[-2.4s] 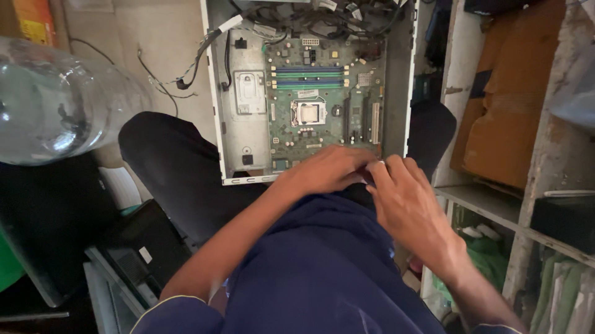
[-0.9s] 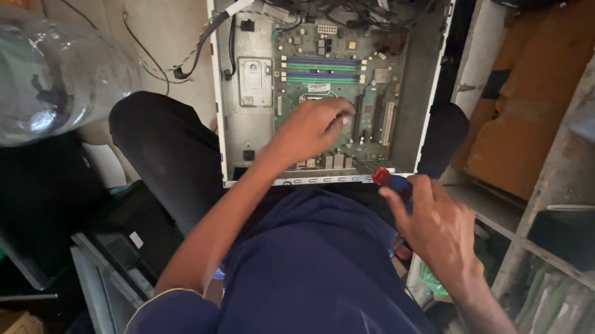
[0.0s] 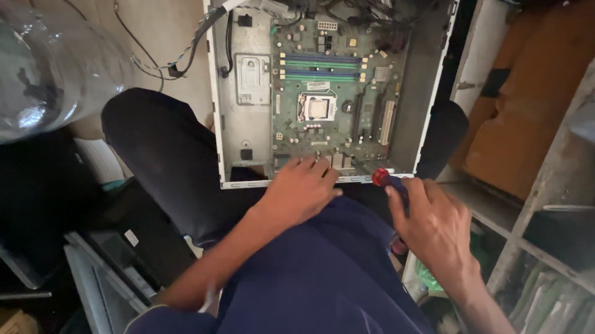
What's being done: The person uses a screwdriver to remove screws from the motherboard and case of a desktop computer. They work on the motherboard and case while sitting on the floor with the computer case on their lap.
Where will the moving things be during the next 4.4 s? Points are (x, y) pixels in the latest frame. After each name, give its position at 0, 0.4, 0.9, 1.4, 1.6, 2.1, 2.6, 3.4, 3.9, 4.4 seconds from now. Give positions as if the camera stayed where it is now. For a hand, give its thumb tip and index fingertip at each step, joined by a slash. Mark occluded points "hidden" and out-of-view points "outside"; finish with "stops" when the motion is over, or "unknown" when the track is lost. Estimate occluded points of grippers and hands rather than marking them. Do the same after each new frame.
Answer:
blue-handled screwdriver with red collar: (389, 181) (385, 179) (382, 178) (381, 177) (382, 175) (382, 173) (378, 177) (379, 174) (374, 175) (380, 185)
left hand: (334, 193)/(327, 176) (319, 185)/(324, 175) (320, 186)/(321, 176) (320, 184)/(321, 176) (318, 183)/(319, 175) (317, 186)/(316, 177) (317, 185)/(315, 177) (318, 183)/(318, 178) (317, 183)/(317, 175) (368, 195)/(378, 165)
right hand: (387, 191)/(405, 186) (388, 201)/(403, 180) (385, 192)/(400, 183) (389, 201)/(396, 176) (390, 195)/(392, 176) (382, 184)/(389, 176) (400, 209)/(384, 177) (384, 191)/(392, 174) (384, 206)/(370, 176) (372, 198)/(389, 176)

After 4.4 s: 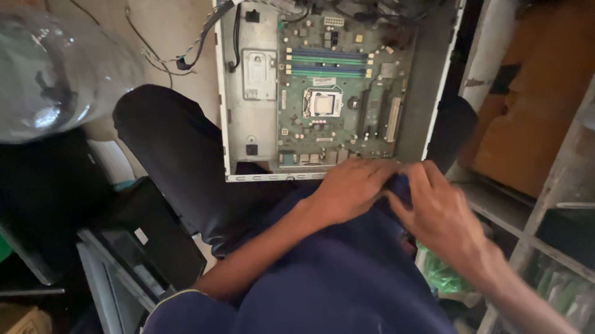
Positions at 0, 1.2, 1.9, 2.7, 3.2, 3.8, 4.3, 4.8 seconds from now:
left hand: (385, 193)/(396, 163) (379, 185)/(392, 165) (381, 187)/(391, 169) (377, 183)/(388, 164) (379, 186)/(390, 166) (377, 185)/(386, 162) stops
right hand: (390, 197)/(408, 174) (389, 183)/(411, 189) (398, 198)/(406, 190) (392, 203)/(407, 183) (403, 203)/(404, 183) (393, 200)/(406, 186) (393, 195)/(407, 183) (384, 188)/(408, 181)

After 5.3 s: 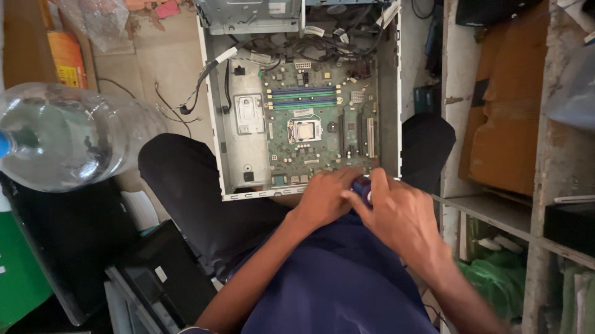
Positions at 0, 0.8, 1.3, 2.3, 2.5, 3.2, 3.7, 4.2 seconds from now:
right hand: (352, 197)/(376, 189) (365, 194)/(373, 186) (356, 192)/(379, 185) (365, 204)/(362, 178) (354, 198)/(377, 184) (353, 194)/(377, 184) (353, 197)/(377, 183) (358, 195)/(378, 177)

